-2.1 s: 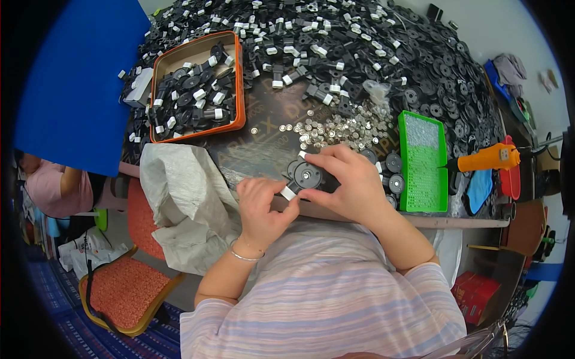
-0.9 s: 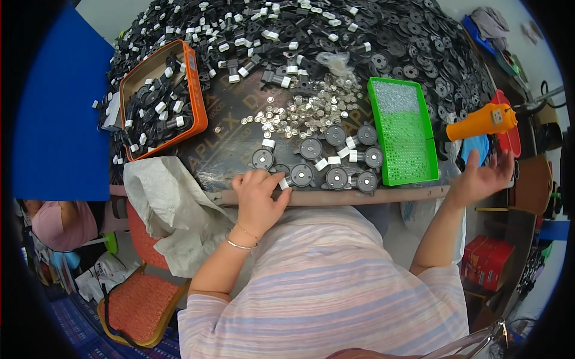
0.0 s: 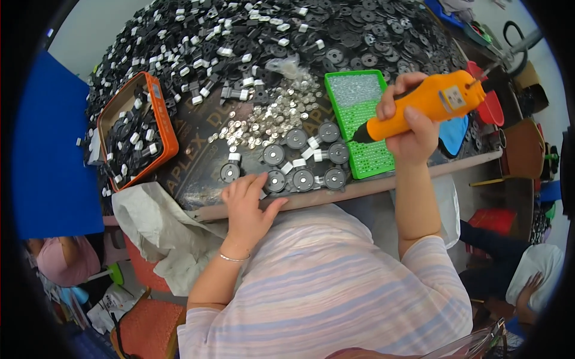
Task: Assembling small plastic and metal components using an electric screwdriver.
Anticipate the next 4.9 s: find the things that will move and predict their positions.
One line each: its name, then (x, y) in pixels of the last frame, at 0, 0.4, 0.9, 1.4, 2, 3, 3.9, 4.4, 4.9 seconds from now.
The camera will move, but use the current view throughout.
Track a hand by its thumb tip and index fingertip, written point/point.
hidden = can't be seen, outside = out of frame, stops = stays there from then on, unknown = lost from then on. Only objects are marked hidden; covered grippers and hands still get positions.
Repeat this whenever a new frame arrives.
orange electric screwdriver: (422, 106) (390, 128) (381, 139) (374, 144) (310, 141) (418, 110) (409, 109) (354, 158) (333, 167)
left hand: (283, 201)/(266, 176) (299, 183)/(293, 169) (295, 186)/(290, 175) (272, 210)/(247, 186) (289, 192)/(274, 171) (290, 195)/(271, 172) (288, 197)/(269, 174) (293, 194)/(274, 171) (294, 195)/(276, 172)
right hand: (407, 113)/(407, 76) (387, 152)/(371, 98) (375, 167)/(361, 114) (366, 167)/(356, 120) (271, 174)/(271, 141) (400, 109)/(401, 94) (387, 108)/(393, 97) (315, 193)/(305, 159) (288, 209)/(279, 175)

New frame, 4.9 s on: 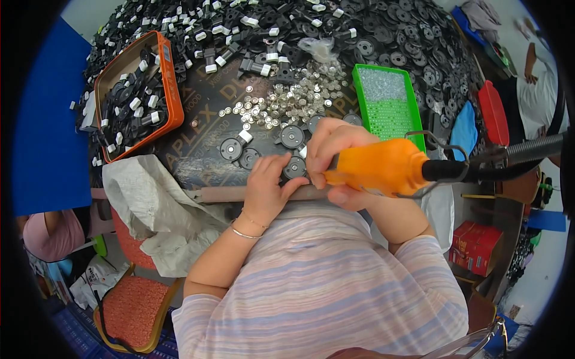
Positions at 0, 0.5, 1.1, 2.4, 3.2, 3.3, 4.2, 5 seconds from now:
orange electric screwdriver: (376, 167) (446, 135) (444, 138) (374, 146) (377, 162) (375, 160) (350, 160) (454, 135)
left hand: (305, 184)/(289, 157) (301, 183)/(285, 157) (301, 182)/(285, 156) (305, 180)/(290, 155) (292, 175)/(289, 167) (293, 176)/(288, 165) (298, 180)/(292, 159) (303, 182)/(287, 158)
right hand: (322, 206)/(315, 166) (427, 133)/(429, 117) (426, 134)/(428, 120) (332, 179)/(322, 142) (338, 196)/(324, 152) (336, 195)/(322, 152) (294, 197)/(291, 163) (436, 130)/(439, 116)

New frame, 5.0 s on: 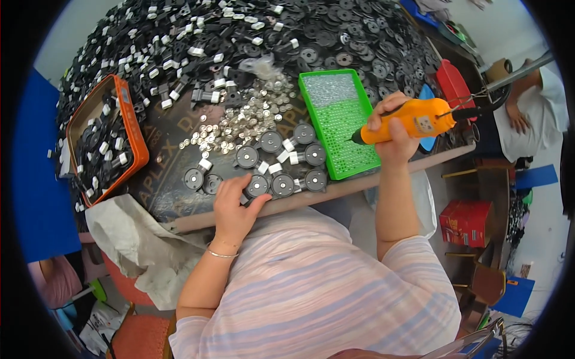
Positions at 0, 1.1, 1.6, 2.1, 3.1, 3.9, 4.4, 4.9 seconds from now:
orange electric screwdriver: (406, 122) (408, 131) (249, 128) (229, 136) (372, 97) (396, 105) (364, 111) (221, 135)
black disc assembly with white tip: (193, 179) (193, 179) (198, 180) (223, 180) (224, 177) (222, 176) (224, 176) (221, 181)
left hand: (269, 197)/(249, 177) (216, 195)/(184, 171) (212, 187)/(189, 166) (241, 186)/(224, 164) (240, 186)/(222, 165) (235, 187)/(217, 166) (238, 185)/(220, 165) (242, 183)/(226, 168)
right hand: (386, 122)/(388, 107) (407, 137)/(391, 112) (210, 173)/(204, 139) (195, 170)/(194, 146) (359, 109)/(347, 83) (375, 100)/(379, 91) (347, 128)/(328, 101) (189, 176)/(187, 158)

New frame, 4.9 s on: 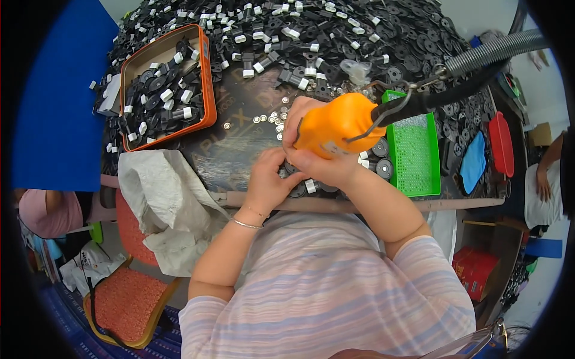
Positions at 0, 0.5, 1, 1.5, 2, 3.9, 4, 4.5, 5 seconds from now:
orange electric screwdriver: (334, 126) (452, 134) (462, 142) (459, 137) (412, 152) (469, 190) stops
left hand: (305, 175)/(294, 155) (304, 177)/(291, 151) (297, 177)/(286, 152) (297, 177)/(285, 152) (305, 175)/(293, 149) (339, 206)/(348, 171) (341, 201)/(344, 175) (332, 179)/(326, 171) (270, 108)/(253, 68)
right hand: (288, 154)/(288, 136) (435, 155)/(417, 118) (446, 132)/(452, 124) (445, 129)/(445, 122) (374, 176)/(364, 145) (471, 197)/(462, 172) (467, 199)/(460, 172) (470, 194)/(463, 169) (472, 197)/(465, 172)

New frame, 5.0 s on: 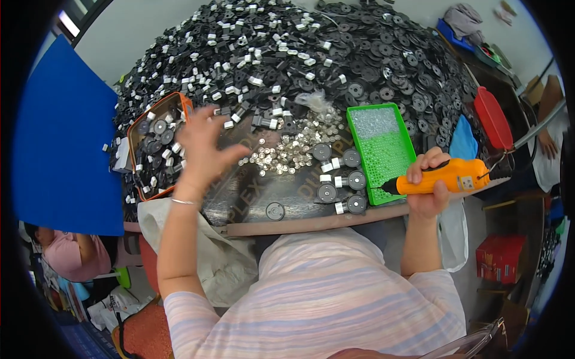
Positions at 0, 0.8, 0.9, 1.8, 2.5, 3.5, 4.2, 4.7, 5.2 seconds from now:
orange electric screwdriver: (440, 178) (481, 185) (481, 186) (449, 189) (442, 187) (469, 160) (478, 131) stops
left hand: (246, 152)/(225, 123) (349, 207)/(360, 176) (345, 206)/(357, 177) (330, 191)/(343, 164) (215, 125)/(194, 99) (196, 125)/(185, 107) (278, 83)/(255, 60) (264, 95)/(249, 70) (249, 90)/(248, 74)
right hand: (440, 186)/(431, 163) (444, 199)/(437, 177) (444, 199)/(437, 177) (439, 194)/(433, 170) (446, 189)/(440, 167) (463, 153)/(475, 140) (394, 193)/(417, 180) (387, 199)/(405, 187) (387, 195)/(402, 187)

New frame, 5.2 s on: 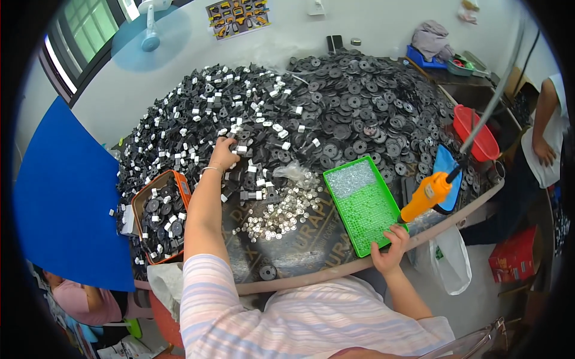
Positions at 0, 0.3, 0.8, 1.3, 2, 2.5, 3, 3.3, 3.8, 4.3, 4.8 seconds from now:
black plastic bracket with white tip: hidden hidden (307, 263) (319, 256) (306, 255) (299, 259) (299, 259) (299, 259) (299, 259) (299, 259) hidden
black plastic bracket with white tip: hidden hidden (301, 229) (276, 254) (276, 254) (276, 254) (276, 254) (276, 254) (276, 254) (276, 254) hidden
black plastic bracket with white tip: hidden hidden hidden hidden (277, 249) (274, 251) (272, 255) (271, 256) (270, 256) (268, 256) (268, 261)
left hand: (237, 159)/(235, 143) (226, 153)/(226, 138) (306, 259)/(309, 243) (303, 278)/(300, 237) (259, 267)/(252, 258) (278, 260)/(272, 248) (267, 266)/(263, 258) (286, 268)/(286, 256) (283, 272)/(275, 255) (272, 268)/(262, 258) (273, 265)/(264, 257)

